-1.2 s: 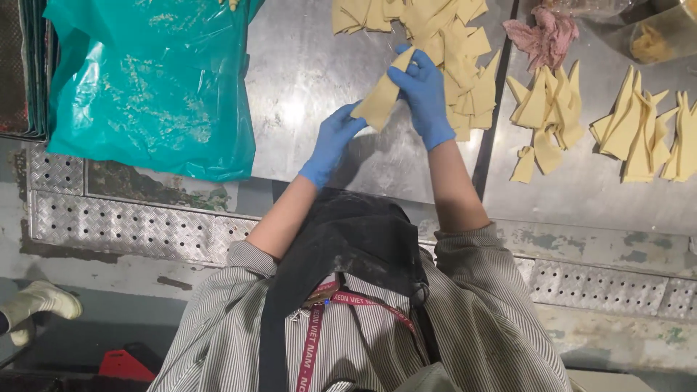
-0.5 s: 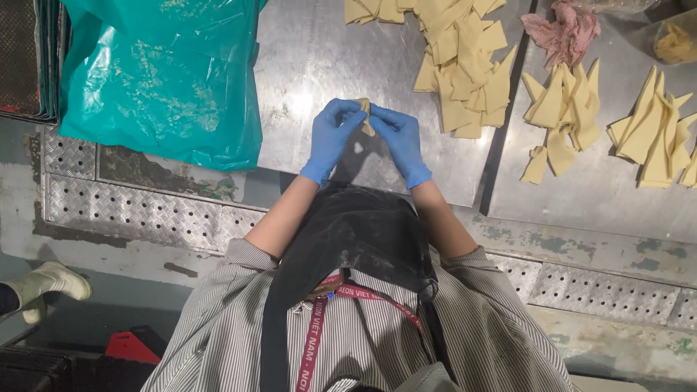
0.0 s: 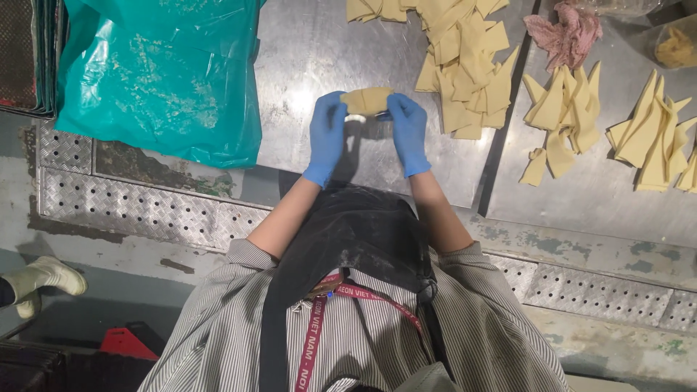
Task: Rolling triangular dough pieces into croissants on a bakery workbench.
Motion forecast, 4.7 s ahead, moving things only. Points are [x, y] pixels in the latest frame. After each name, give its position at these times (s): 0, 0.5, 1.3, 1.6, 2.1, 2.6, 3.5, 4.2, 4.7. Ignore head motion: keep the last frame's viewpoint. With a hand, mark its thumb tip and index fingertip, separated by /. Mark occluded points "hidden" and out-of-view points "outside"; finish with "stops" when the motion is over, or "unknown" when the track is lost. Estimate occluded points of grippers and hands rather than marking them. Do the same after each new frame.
pale yellow dough triangle: [357, 102] [323, 125] [343, 144] [340, 146] [334, 133] [336, 133] [338, 137] [338, 131] [337, 119]
pale yellow dough triangle: [377, 99] [445, 77] [437, 80] stops
left hand: [345, 107]/[345, 100] [311, 132]/[309, 127] [348, 152]/[352, 154] [344, 151]/[348, 158] [344, 156]/[346, 164] [349, 156]/[349, 162] [351, 162]/[350, 170] [348, 158]/[329, 175] [342, 152]/[340, 148]
right hand: [390, 99]/[384, 97] [446, 94]/[452, 104] [334, 141]/[329, 145] [338, 139]/[338, 144] [322, 109]/[322, 112] [319, 96]/[318, 94] [322, 82]/[324, 76] [343, 103]/[343, 85] [350, 151]/[350, 146]

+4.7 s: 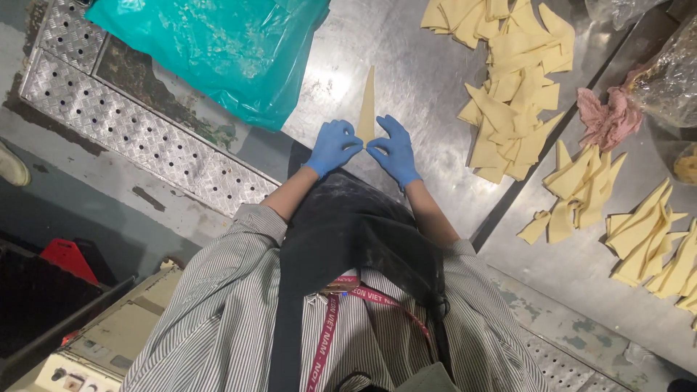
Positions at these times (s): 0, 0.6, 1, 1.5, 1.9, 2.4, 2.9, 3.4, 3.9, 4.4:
pale yellow dough triangle: [367, 113] [366, 108] [365, 112] [366, 111] [365, 108] [365, 106] [365, 103] [367, 106] [371, 102] [370, 93]
left hand: [361, 148]/[360, 144] [362, 135]/[359, 132] [358, 141]/[356, 139] [357, 141]/[354, 135] [357, 131]/[356, 126] [360, 126]/[359, 110] [361, 121]/[362, 101] [368, 129]/[370, 121] [369, 112]/[367, 106] [370, 92]/[371, 81]
right hand: [368, 150]/[370, 145] [367, 142]/[372, 137] [368, 142]/[372, 140] [367, 142]/[375, 137] [368, 130]/[373, 128] [363, 130]/[368, 128] [366, 122]/[370, 122] [381, 111]/[380, 107] [386, 110]/[384, 103] [386, 103]/[387, 89]

